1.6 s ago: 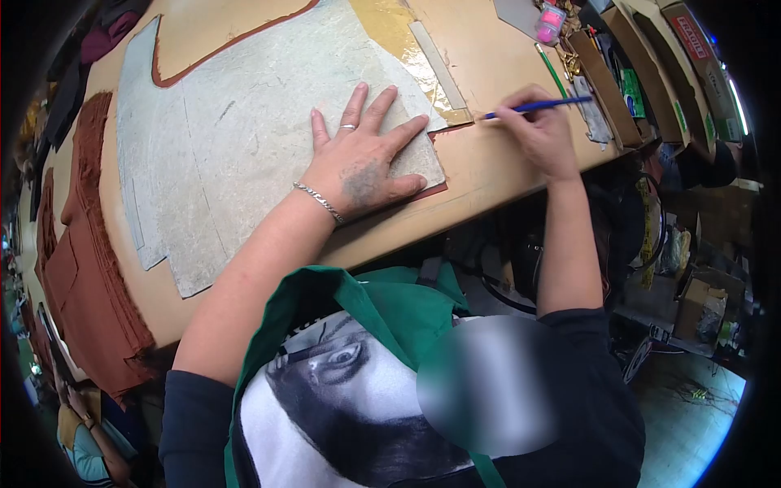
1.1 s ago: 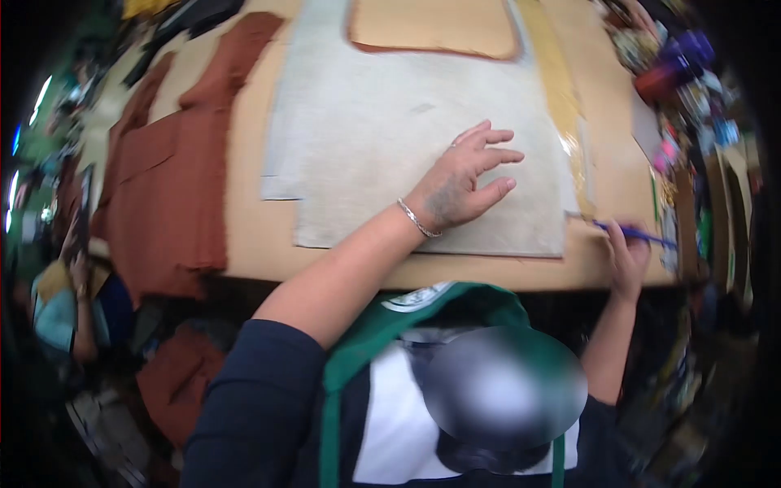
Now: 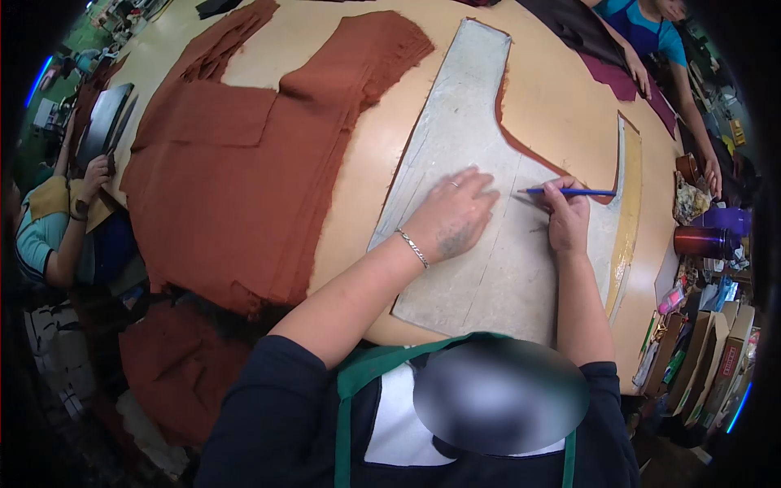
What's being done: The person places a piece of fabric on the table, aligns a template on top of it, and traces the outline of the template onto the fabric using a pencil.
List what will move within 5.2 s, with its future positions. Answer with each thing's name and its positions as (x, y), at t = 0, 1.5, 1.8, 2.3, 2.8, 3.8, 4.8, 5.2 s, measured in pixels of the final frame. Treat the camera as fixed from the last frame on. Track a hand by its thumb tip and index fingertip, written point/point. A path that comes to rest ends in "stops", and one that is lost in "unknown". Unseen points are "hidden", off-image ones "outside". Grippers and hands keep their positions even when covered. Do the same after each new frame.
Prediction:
blue pencil: (569, 192) (540, 46) (533, 22) (502, 10) (498, 16) (501, 11) (541, 60) (531, 53)
left hand: (482, 216)/(490, 194) (469, 38)/(456, 27) (482, 45)/(479, 32) stops
right hand: (547, 187)/(549, 188) (530, 30)/(520, 42) (510, 13)/(511, 27) (484, 7)/(488, 14) (492, 11)/(493, 13) (490, 8)/(494, 10) (520, 56)/(525, 58) (515, 52)/(519, 47)

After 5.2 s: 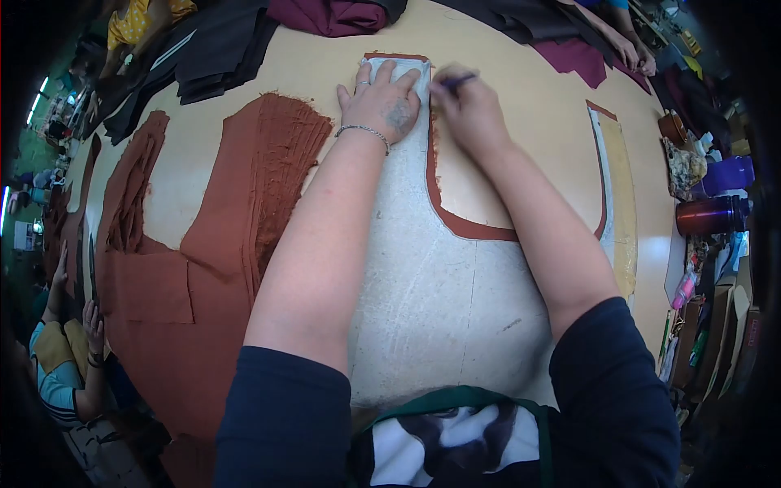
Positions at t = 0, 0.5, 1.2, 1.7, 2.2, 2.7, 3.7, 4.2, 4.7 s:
blue pencil: (456, 82) (454, 62) (475, 165) (451, 196) (504, 219) (528, 220) (644, 206) (645, 213) (640, 214)
left hand: (407, 95)/(411, 72) (409, 95)/(411, 75) (414, 147)/(404, 118) (415, 147)/(402, 121) (462, 264)/(411, 198) (467, 270)/(415, 196) (507, 253)/(495, 202) (601, 211)/(601, 184) (597, 208)/(597, 180)
right hand: (434, 88)/(438, 78) (433, 77)/(439, 72) (452, 181)/(455, 173) (441, 202)/(443, 190) (477, 235)/(479, 225) (512, 239)/(515, 232) (643, 227)/(639, 223) (642, 235)/(639, 233) (639, 240)/(635, 234)

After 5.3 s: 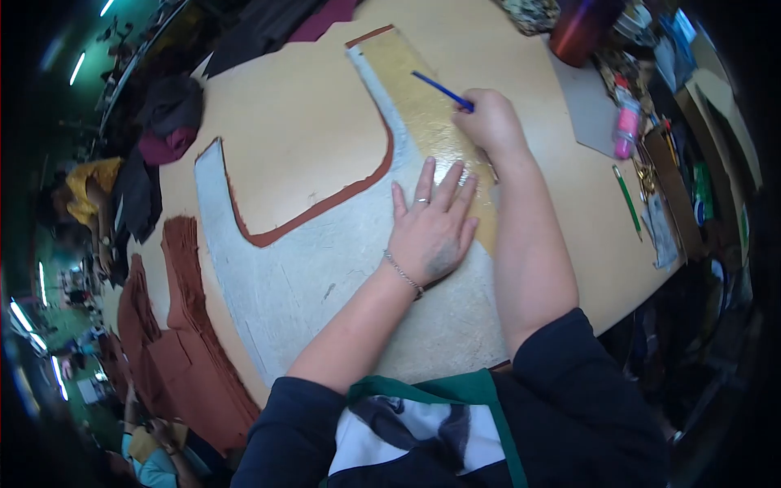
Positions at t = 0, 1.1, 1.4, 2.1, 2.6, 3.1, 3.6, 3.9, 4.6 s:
blue pencil: (447, 93) (263, 213) (302, 187) (361, 40) (392, 139) (309, 185) (360, 45) (381, 39) (399, 96)
left hand: (471, 222)/(471, 179) (477, 224)/(466, 172) (478, 214)/(466, 168) (468, 224)/(460, 174) (467, 232)/(461, 186) (470, 228)/(463, 176) (468, 223)/(460, 176) (467, 223)/(460, 176) (272, 244)/(230, 224)
right hand: (460, 111)/(463, 108) (252, 240)/(259, 236) (289, 216)/(296, 214) (348, 63)/(355, 63) (377, 166)/(379, 160) (297, 216)/(310, 213) (356, 74)/(366, 73) (360, 54)/(370, 62) (369, 106)/(377, 113)

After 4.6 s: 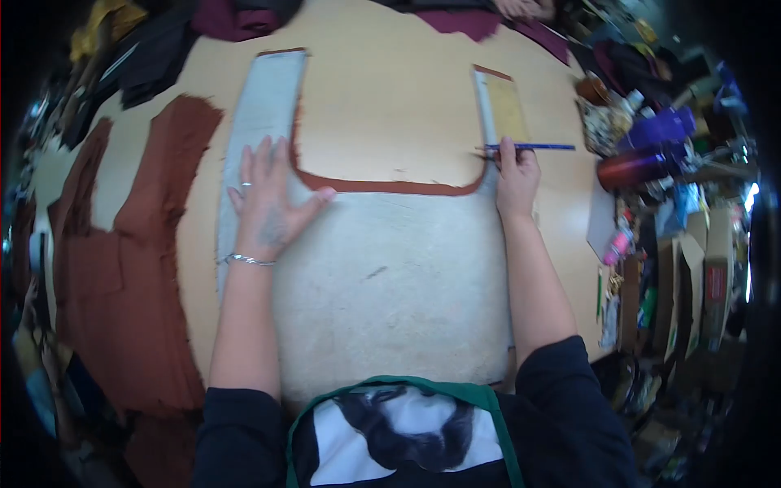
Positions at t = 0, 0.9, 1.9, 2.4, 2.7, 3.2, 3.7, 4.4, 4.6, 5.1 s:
blue pencil: (525, 148) (358, 188) (521, 69) (512, 64) (493, 65) (569, 128) (531, 70) (589, 204) (599, 246) (566, 285)
left hand: (334, 195)/(294, 145) (334, 210)/(269, 150) (499, 137)/(493, 111) unknown
right hand: (500, 137)/(494, 144) (336, 198)/(336, 189) (503, 63)/(503, 64) (499, 62)/(502, 65) (503, 61)/(506, 58) (560, 119)/(558, 119) (514, 64)/(513, 67) (578, 109)/(575, 112) (593, 238)/(588, 237) (558, 301)/(553, 295)

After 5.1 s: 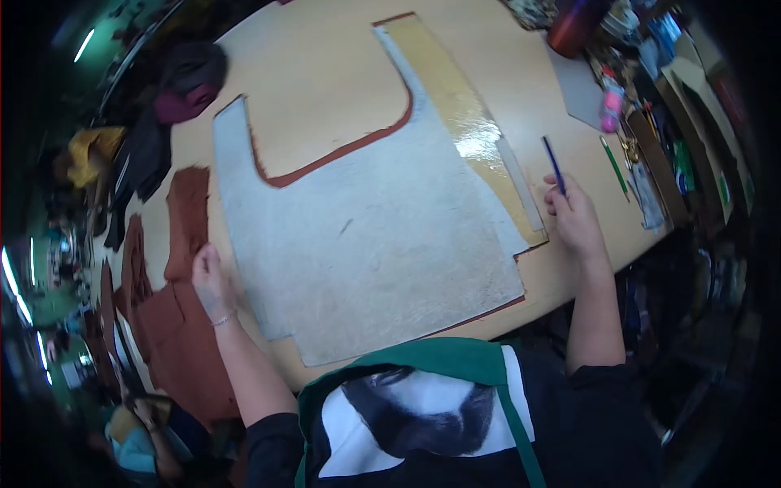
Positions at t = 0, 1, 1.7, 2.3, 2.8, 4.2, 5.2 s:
blue pencil: (555, 167) (548, 211) (600, 173) (558, 172) (559, 171) hidden (569, 146)
grey U-shaped template with yellow tape: (364, 226) (379, 252) (439, 226) (439, 213) (451, 205) (492, 163) (437, 169)
rust-brown fabric piece: (342, 151) (342, 151) (342, 151) (272, 271) (284, 267) (307, 276) (239, 348)
left hand: (214, 248)/(214, 245) (270, 299)/(257, 286) (271, 298)/(237, 294) (214, 291)/(249, 302) (245, 294)/(256, 306) (235, 310)/(239, 304) (166, 377)/(171, 364)
right hand: (554, 188)/(548, 184) (537, 231)/(553, 207) (591, 199)/(604, 187) (561, 186)/(570, 179) (560, 183)/(569, 176) (647, 155)/(648, 156) (571, 159)/(580, 152)

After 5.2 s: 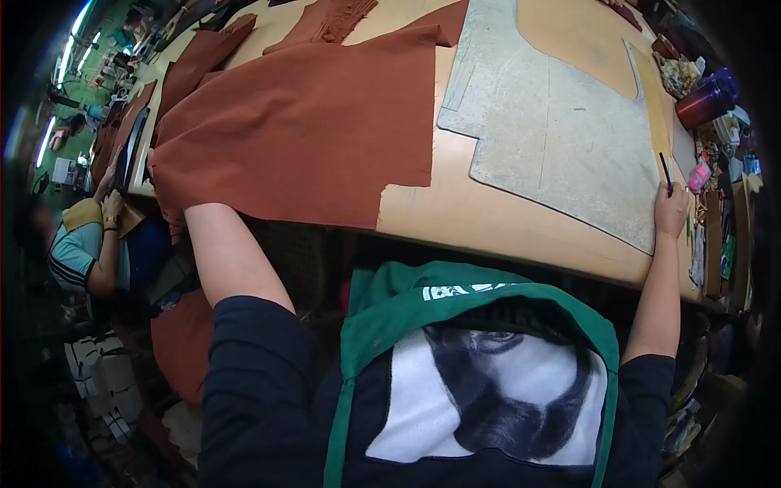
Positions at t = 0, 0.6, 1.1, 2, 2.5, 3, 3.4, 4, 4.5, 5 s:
blue pencil: (666, 173) (668, 174) (667, 178) (697, 157) (691, 168) (651, 221) (591, 202) (472, 157) (475, 153) (485, 148)
rust-brown fabric piece: (311, 134) (307, 143) (145, 259) hidden hidden hidden hidden hidden hidden hidden
small grey-blue rag: (697, 257) (697, 257) (697, 257) (697, 257) (697, 257) (697, 257) (697, 257) (696, 251) (690, 242) (685, 238)
left hand: (181, 142)/(196, 135) (190, 138)/(206, 134) (140, 260)/(144, 264) (178, 225)/(178, 233) (180, 212)/(179, 222) (314, 185)/(318, 163) (582, 167)/(591, 181) (468, 122)/(493, 124) (469, 122)/(496, 124) (477, 120)/(505, 125)
right hand: (665, 182)/(671, 184) (664, 182)/(671, 186) (665, 186)/(671, 190) (709, 155)/(690, 142) (695, 160)/(684, 155) (634, 224)/(651, 200) (600, 268)/(610, 245) (694, 267)/(702, 266) (700, 239)/(707, 237) (691, 219)/(703, 220)

